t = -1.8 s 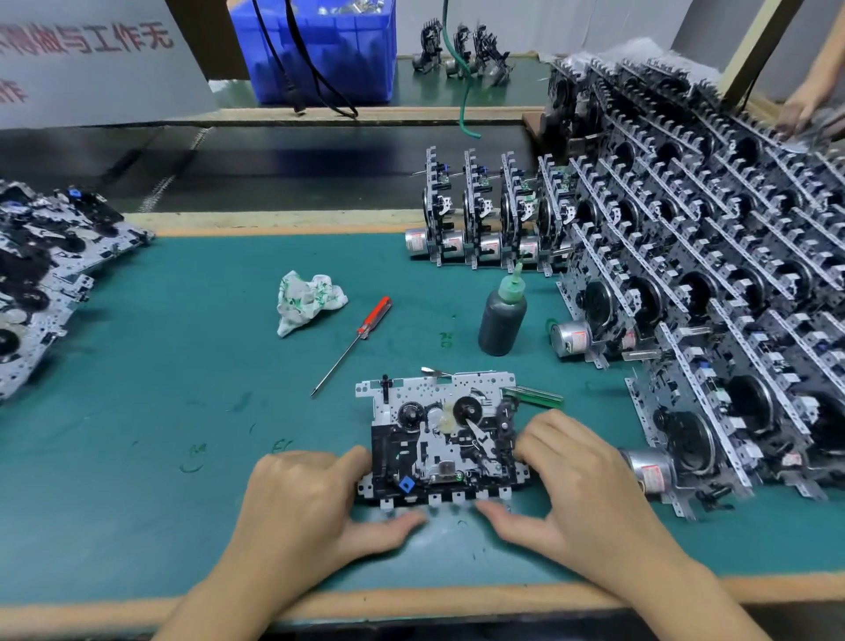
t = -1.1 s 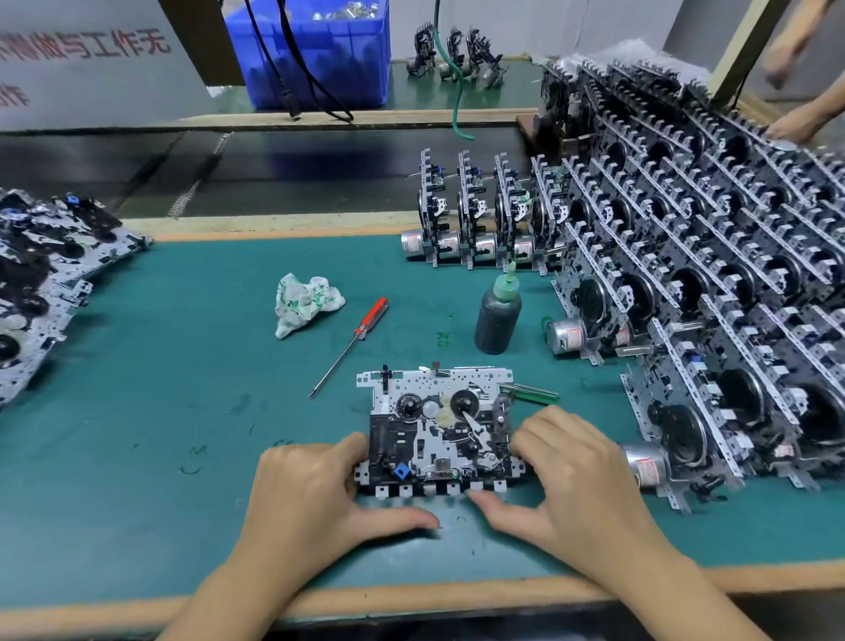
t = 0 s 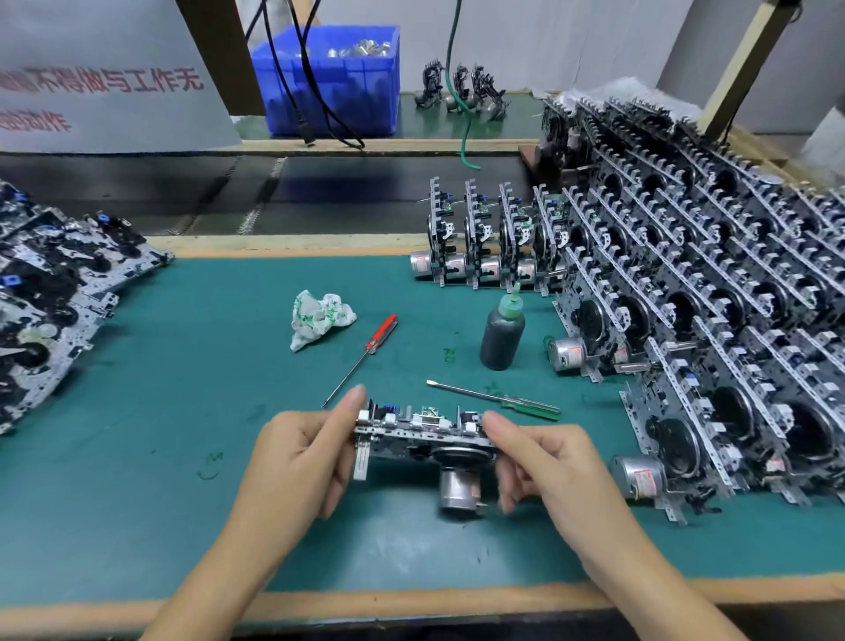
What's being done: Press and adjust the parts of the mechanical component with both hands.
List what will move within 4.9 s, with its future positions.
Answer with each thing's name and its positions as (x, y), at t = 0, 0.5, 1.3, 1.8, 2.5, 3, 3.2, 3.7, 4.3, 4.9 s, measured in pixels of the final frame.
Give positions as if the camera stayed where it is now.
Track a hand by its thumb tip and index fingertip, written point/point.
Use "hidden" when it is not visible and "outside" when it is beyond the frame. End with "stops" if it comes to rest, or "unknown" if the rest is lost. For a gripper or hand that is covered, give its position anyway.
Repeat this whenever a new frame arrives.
metal cassette mechanism: (428, 449) (440, 443) (446, 444) (446, 445) (446, 446) (446, 444) (440, 442) (451, 445) (402, 258) (399, 253)
left hand: (359, 396)/(334, 495) (458, 408)/(460, 390) (471, 408)/(476, 408) (472, 408)/(470, 409) (472, 406)/(466, 411) (470, 411)/(469, 407) (443, 412)/(448, 391) (444, 407)/(446, 396) (393, 199)/(399, 191) (380, 192)/(397, 193)
right hand: (487, 423)/(507, 497) (448, 457)/(453, 405) (447, 461)/(447, 405) (484, 440)/(483, 400) (480, 466)/(490, 437) (485, 447)/(480, 413) (434, 422)/(473, 410) (422, 418)/(471, 412) (377, 196)/(426, 218) (397, 198)/(402, 198)

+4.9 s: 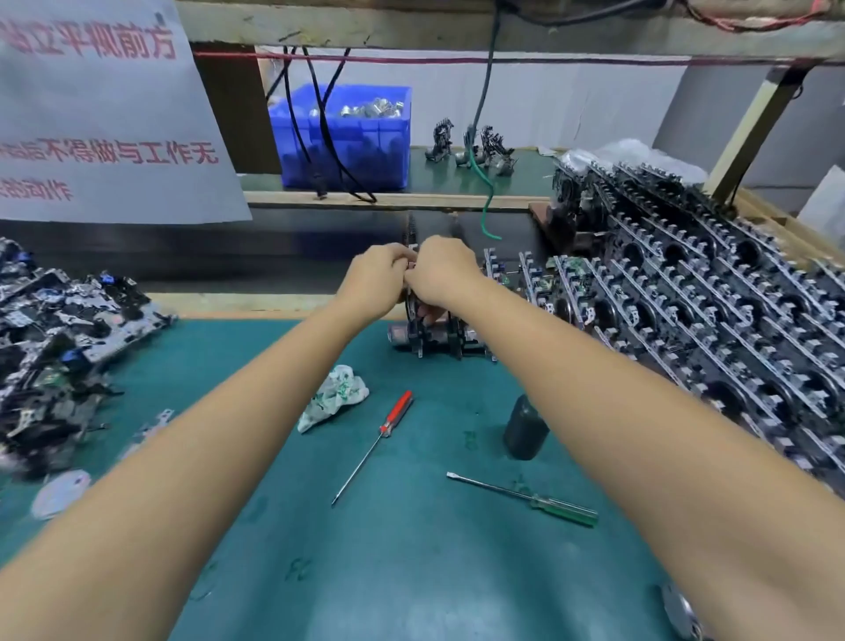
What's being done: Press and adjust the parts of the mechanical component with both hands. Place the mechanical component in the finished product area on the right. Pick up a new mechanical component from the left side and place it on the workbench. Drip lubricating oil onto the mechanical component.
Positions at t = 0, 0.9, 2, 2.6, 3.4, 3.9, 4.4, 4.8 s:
metal cassette mechanism: (112, 463) (186, 486) (487, 565) (477, 555) (481, 540) (489, 511) (487, 511) (481, 515)
oil bottle with green nozzle: (527, 426) (527, 426) (527, 426) (527, 426) (527, 426) (563, 405) (555, 400) (536, 445)
left hand: (398, 261)/(414, 260) (202, 444)/(197, 412) (465, 572)/(461, 477) outside/(427, 473) outside/(453, 453) (460, 495)/(463, 443) (448, 475)/(447, 446) (447, 474)/(449, 447)
right hand: (416, 268)/(420, 266) (243, 409)/(228, 393) (519, 607)/(532, 550) outside/(544, 581) (538, 470)/(565, 402) (539, 386)/(556, 366) (542, 404)/(536, 388) (544, 416)/(521, 413)

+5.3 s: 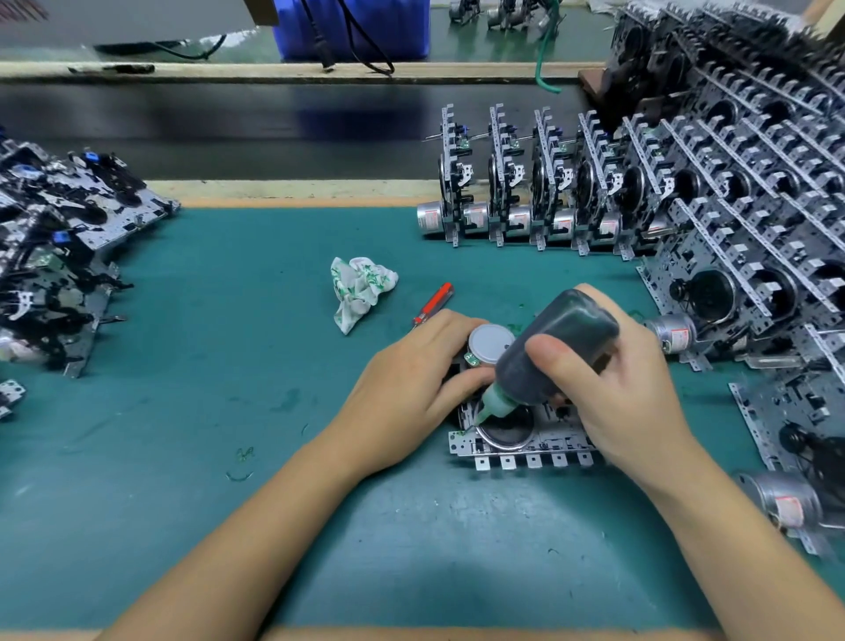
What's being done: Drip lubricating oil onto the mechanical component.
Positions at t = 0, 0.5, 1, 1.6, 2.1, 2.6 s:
oil bottle with green nozzle: (552, 352) (554, 350) (590, 332) (643, 294) (596, 309) (625, 299)
left hand: (495, 359)/(495, 337) (496, 359)/(493, 337) (499, 361)/(494, 341) (499, 370)/(513, 344) (503, 370)/(515, 340) (513, 382)/(510, 343)
right hand: (528, 331)/(538, 349) (527, 329)/(538, 347) (578, 313)/(562, 322) (658, 246)/(615, 267) (580, 268)/(580, 304) (604, 250)/(603, 284)

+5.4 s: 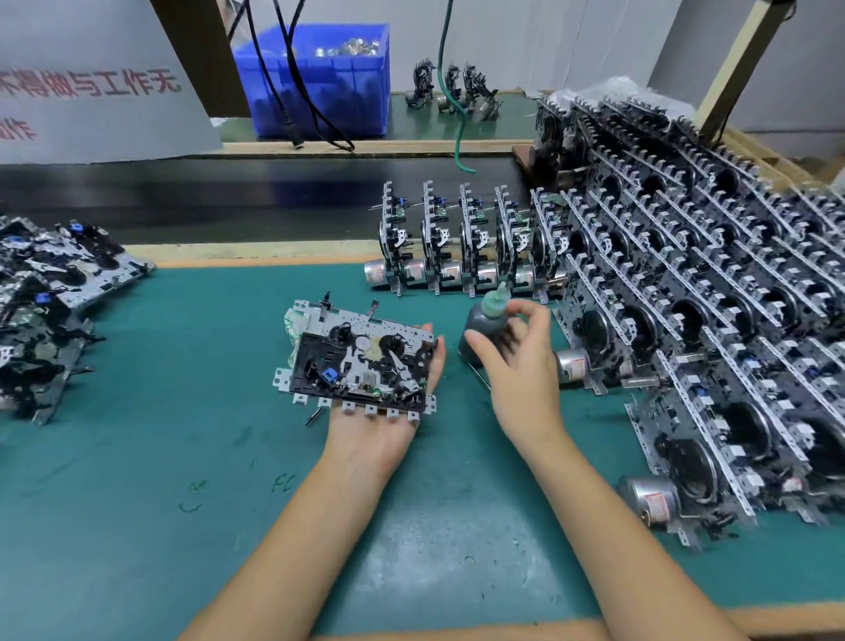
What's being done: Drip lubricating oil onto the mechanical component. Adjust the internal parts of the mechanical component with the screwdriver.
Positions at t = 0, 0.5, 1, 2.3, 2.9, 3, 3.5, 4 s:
oil bottle with green nozzle: (485, 330) (445, 303) (371, 286) (363, 294) stops
left hand: (357, 349)/(397, 315) (397, 370)/(372, 333) unknown
right hand: (465, 332)/(496, 309) (425, 306)/(446, 278) (375, 306)/(363, 266) (415, 393)/(414, 389) (410, 399)/(404, 388) (413, 398)/(410, 392) (444, 359)/(432, 367) (422, 391)/(420, 384)

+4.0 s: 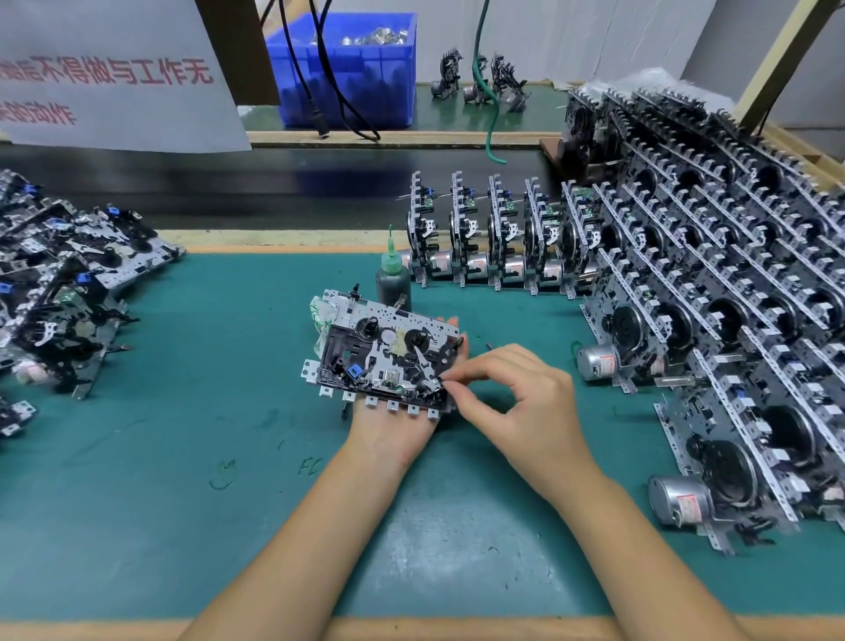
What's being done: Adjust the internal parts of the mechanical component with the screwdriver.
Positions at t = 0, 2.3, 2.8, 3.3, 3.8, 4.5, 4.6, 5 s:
metal cassette mechanism: (384, 354) (437, 376) (436, 400) (422, 400) stops
green-handled flat screwdriver: hidden hidden hidden (494, 358) (539, 461) (536, 463) (545, 468) (557, 482)
left hand: (439, 363)/(449, 313) (481, 366)/(484, 359) (434, 314)/(492, 340) (382, 319)/(470, 362) (391, 332)/(464, 365) stops
right hand: (449, 382)/(447, 375) (416, 433)/(430, 299) (512, 441)/(408, 365) (505, 352)/(505, 360) (458, 416)/(478, 458) (459, 405)/(479, 447) (461, 402)/(480, 446) (453, 403)/(499, 468)

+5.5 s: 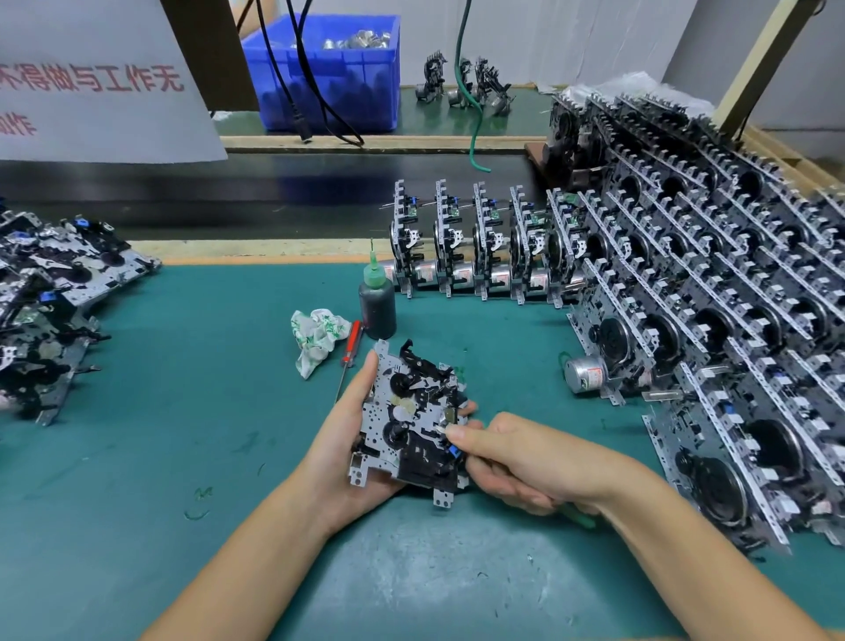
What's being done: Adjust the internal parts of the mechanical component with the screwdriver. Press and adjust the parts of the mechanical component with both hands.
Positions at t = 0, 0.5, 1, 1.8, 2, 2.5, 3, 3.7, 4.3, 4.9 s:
metal cassette mechanism: (412, 423) (416, 422) (420, 417) (423, 474) (449, 470) (462, 466) (463, 468) (463, 474) (464, 474) (462, 484)
green-handled flat screwdriver: (561, 506) (544, 493) (539, 469) (552, 462) stops
left hand: (380, 355)/(453, 387) (361, 344)/(456, 381) (363, 337)/(475, 375) (335, 336)/(458, 438) (355, 349)/(432, 415) (468, 563)/(377, 546) (460, 573)/(372, 543) (442, 542)/(363, 555) (452, 541)/(369, 550) (451, 586)/(383, 565)
right hand: (443, 422)/(510, 485) (471, 404)/(497, 470) (494, 390)/(477, 413) (477, 520)/(512, 469) (492, 518)/(536, 484) (498, 510)/(539, 483) (494, 515)/(541, 496) (495, 538)/(538, 497) (491, 545)/(535, 503) (495, 538)/(538, 502)

